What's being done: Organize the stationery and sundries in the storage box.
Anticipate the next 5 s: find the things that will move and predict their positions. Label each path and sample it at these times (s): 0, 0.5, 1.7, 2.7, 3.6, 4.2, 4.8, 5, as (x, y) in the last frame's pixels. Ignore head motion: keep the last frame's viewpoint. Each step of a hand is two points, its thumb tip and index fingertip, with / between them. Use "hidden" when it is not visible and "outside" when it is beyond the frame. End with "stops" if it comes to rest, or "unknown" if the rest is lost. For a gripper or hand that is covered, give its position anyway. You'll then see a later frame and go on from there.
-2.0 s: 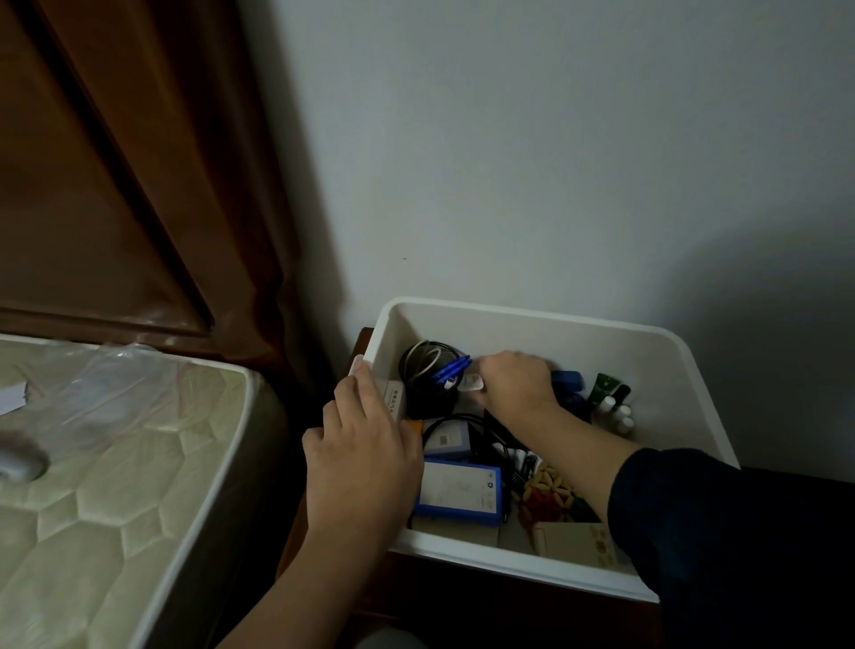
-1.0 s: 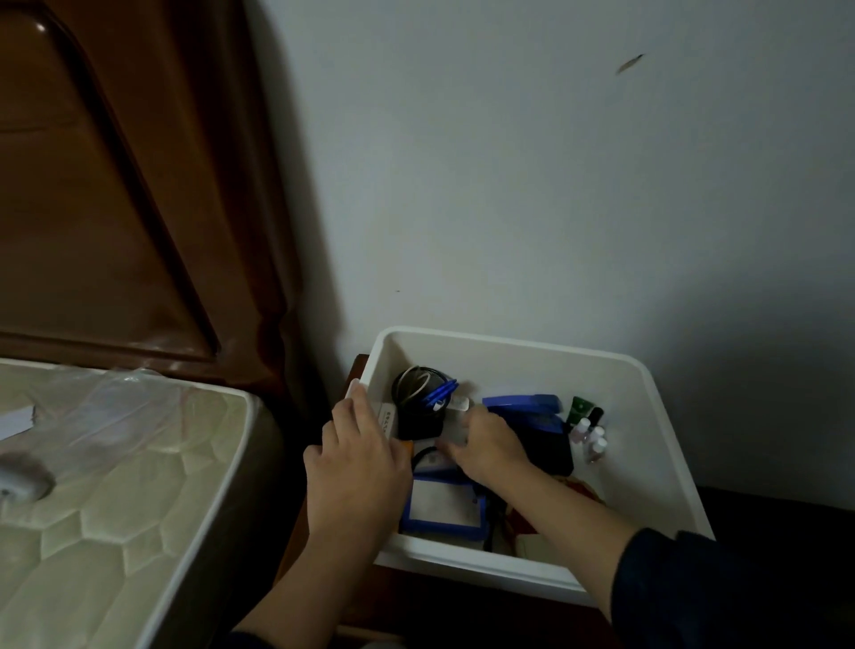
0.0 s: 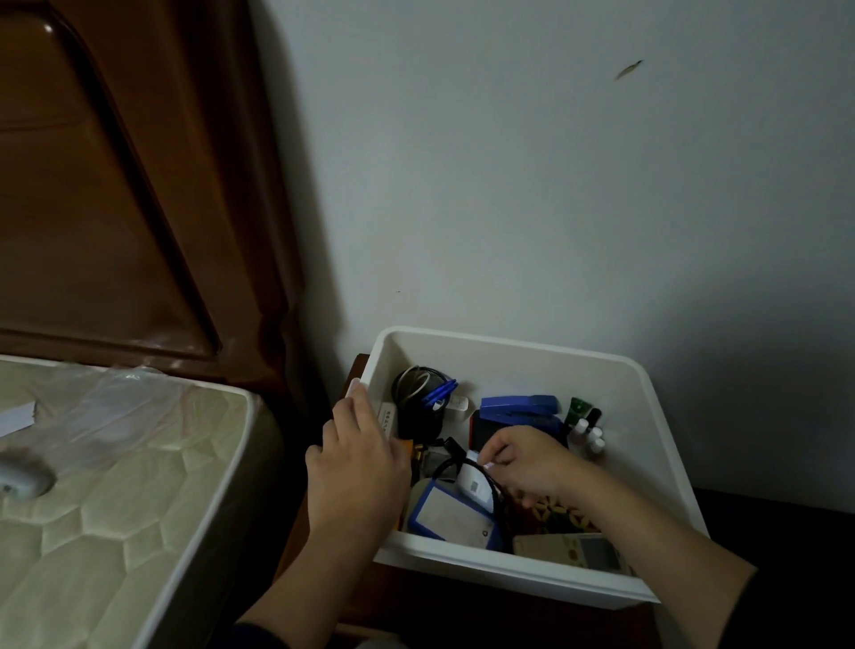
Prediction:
small white carton: (476, 479) (543, 419) (542, 425) hidden (590, 450) (590, 450) (585, 458) (602, 448)
blue-edged device with black cable: (454, 519) (454, 519) (454, 519) (487, 435) (554, 500) (568, 510) stops
left hand: (398, 431)/(357, 379) (398, 432)/(357, 380) (397, 433)/(355, 382) (402, 444)/(376, 391) (420, 445)/(415, 425) (415, 450)/(414, 431) stops
right hand: (488, 468)/(480, 462) (550, 436)/(554, 418) (532, 418)/(545, 401) (495, 482)/(478, 411) (571, 532)/(534, 469) (604, 439)/(575, 443) (608, 437)/(590, 423) (618, 438)/(604, 413)

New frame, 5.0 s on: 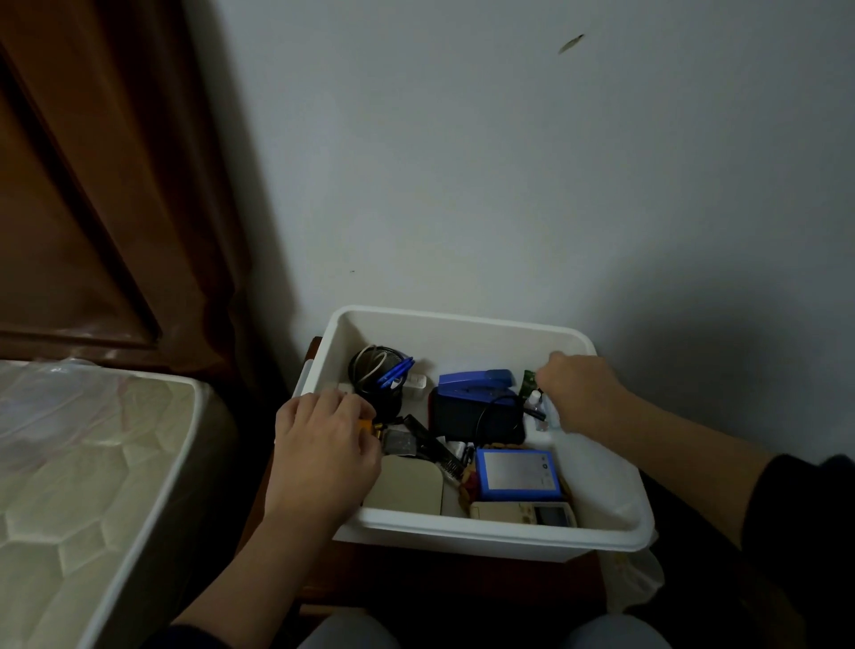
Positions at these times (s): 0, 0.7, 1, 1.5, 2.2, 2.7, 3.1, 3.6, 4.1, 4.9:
white plastic storage box: (462, 435) (462, 435) (462, 435) (462, 435) (462, 435) (462, 435) (462, 435) (459, 442) (457, 442) (455, 460)
small white carton: (549, 413) (546, 430) (553, 435) stops
black comb: (432, 444) (432, 444) (432, 444) (432, 444) (410, 431) (415, 324) (387, 358) (400, 368) stops
left hand: (368, 428)/(372, 408) (369, 429)/(373, 410) (369, 429)/(370, 410) (364, 428)/(349, 384) (351, 426)/(324, 376) (352, 427)/(317, 366) (347, 426)/(318, 367) (383, 435)/(388, 435) (433, 489)/(370, 512) (374, 456)/(376, 419)
right hand: (566, 406)/(554, 383) (557, 438)/(540, 409) (571, 405)/(553, 397) (443, 447)/(440, 439) (430, 447)/(434, 441) (420, 333)/(426, 324) (388, 364)/(399, 342) (562, 450)/(568, 415) (570, 463)/(572, 428) (557, 472)/(552, 435)

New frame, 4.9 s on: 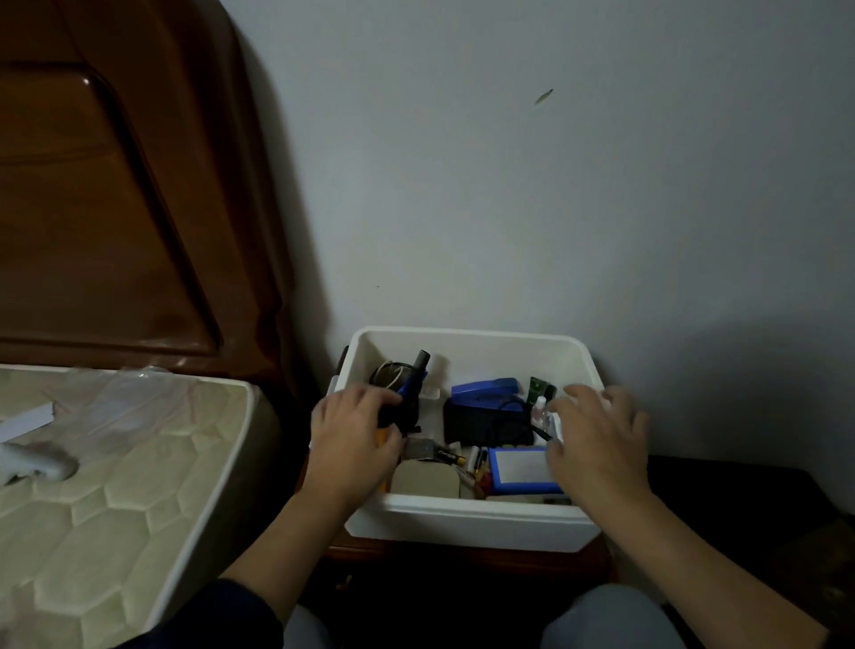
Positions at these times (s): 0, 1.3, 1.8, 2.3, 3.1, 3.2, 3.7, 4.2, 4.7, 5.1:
gray packet with white label: (419, 448) (429, 430) (429, 379) (381, 343) stops
black and gold battery: hidden hidden hidden (415, 435) (426, 417) (430, 413) (431, 405) hidden hidden hidden
left hand: (397, 425)/(399, 397) (371, 391)/(359, 351) (435, 377)/(433, 371) (384, 347)/(375, 337) stops
right hand: (553, 442)/(548, 412) (434, 443)/(431, 427) (432, 399)/(423, 385) (404, 440)/(414, 430) (436, 419)/(439, 414) (442, 412)/(446, 410) (451, 403)/(445, 407) (434, 402)/(441, 403) (409, 443)/(422, 430) (405, 442)/(413, 440)

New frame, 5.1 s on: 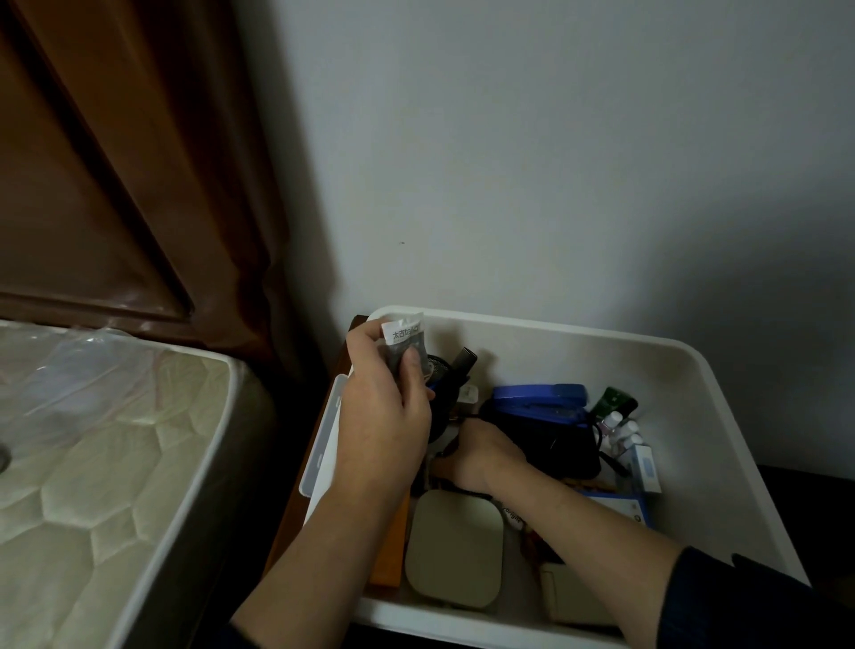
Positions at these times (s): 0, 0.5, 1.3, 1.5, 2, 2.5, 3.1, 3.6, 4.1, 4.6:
black and gold battery: (448, 451) (461, 425) (465, 421) (463, 421) (466, 428) stops
black and gold battery: hidden hidden hidden hidden hidden (452, 460) (460, 445) stops
right hand: (429, 459)/(438, 454) (441, 441)/(454, 443) (472, 424)/(476, 420) (477, 420)/(479, 421) (462, 432)/(474, 433) (442, 458)/(463, 452) (467, 445)/(466, 435) (478, 440)/(482, 438) (509, 478)/(505, 480) (486, 469)/(497, 469)

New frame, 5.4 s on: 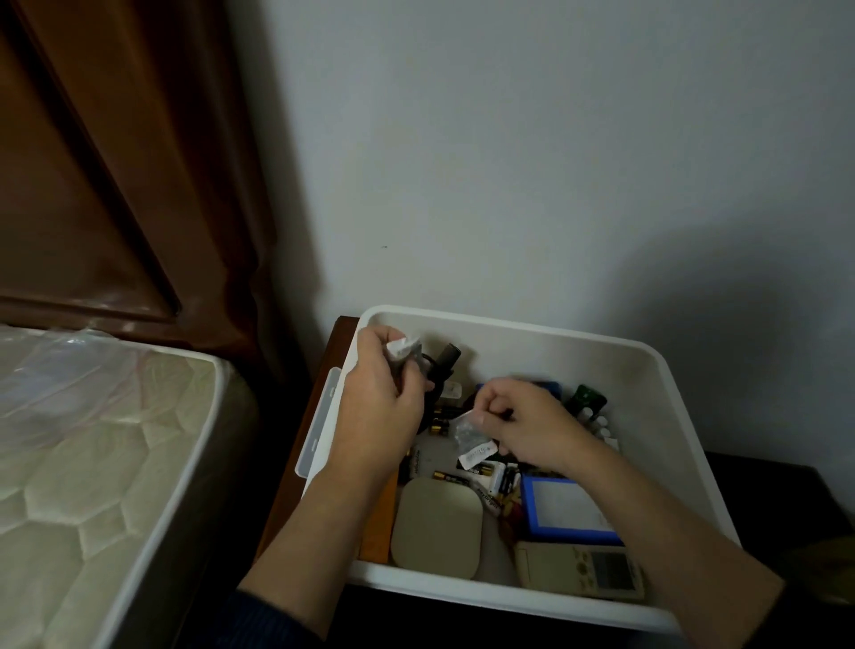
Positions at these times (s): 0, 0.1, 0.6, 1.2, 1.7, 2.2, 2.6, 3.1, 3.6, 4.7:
gray packet with white label: (403, 353) (412, 363) (397, 374) (385, 365) stops
small clear packet with white label: (472, 440) (475, 416) (390, 383) hidden hidden hidden hidden hidden hidden hidden
black and gold battery: (450, 478) (450, 478) (450, 478) (444, 471) (434, 450) (439, 433) stops
black and gold battery: (469, 466) (469, 466) (469, 466) (469, 466) (469, 466) (469, 466) (469, 466) (456, 461) (444, 457) (437, 448)
left hand: (410, 360)/(410, 345) (418, 373)/(416, 357) (414, 376)/(423, 343) (390, 367)/(396, 339) stops
right hand: (472, 415)/(477, 419) (487, 393)/(488, 397) (476, 387)/(470, 384) (446, 459)/(448, 449) (432, 440)/(433, 436) (436, 435)/(442, 427) (461, 428)/(459, 423) (458, 445)/(473, 442) (454, 454)/(458, 447) (459, 452)/(451, 443)

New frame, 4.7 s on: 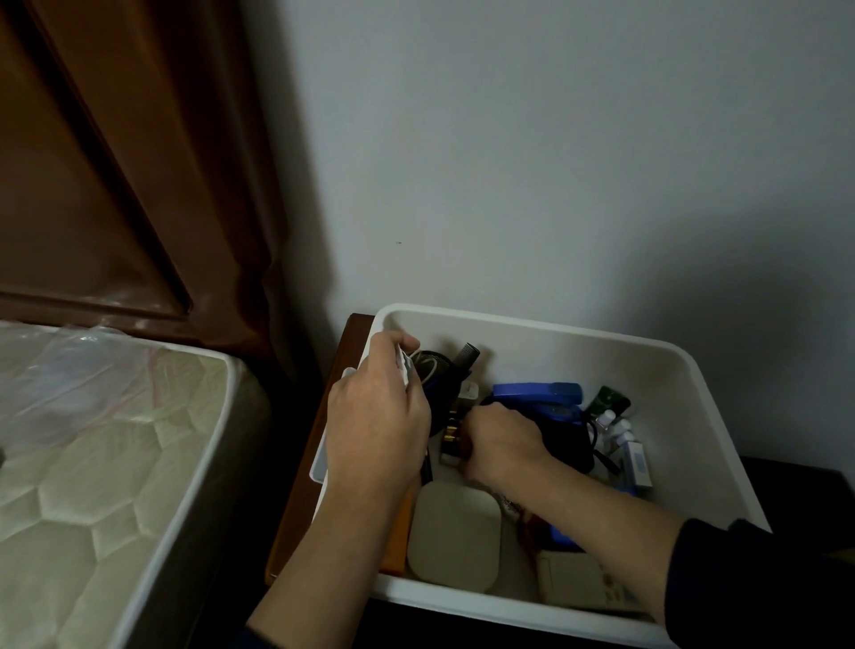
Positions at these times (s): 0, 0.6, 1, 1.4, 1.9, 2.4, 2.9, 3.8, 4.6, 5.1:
black and gold battery: (426, 470) (432, 466) (441, 470) (447, 471) (469, 470) (462, 469) stops
right hand: (475, 454)/(467, 445) (435, 454)/(438, 442) (462, 459)/(465, 460) (443, 467)/(412, 455) (462, 470)/(457, 439) (459, 468)/(468, 446) (462, 466)/(462, 452) (518, 501)/(517, 475) (490, 497)/(494, 483) (471, 477)/(474, 470)

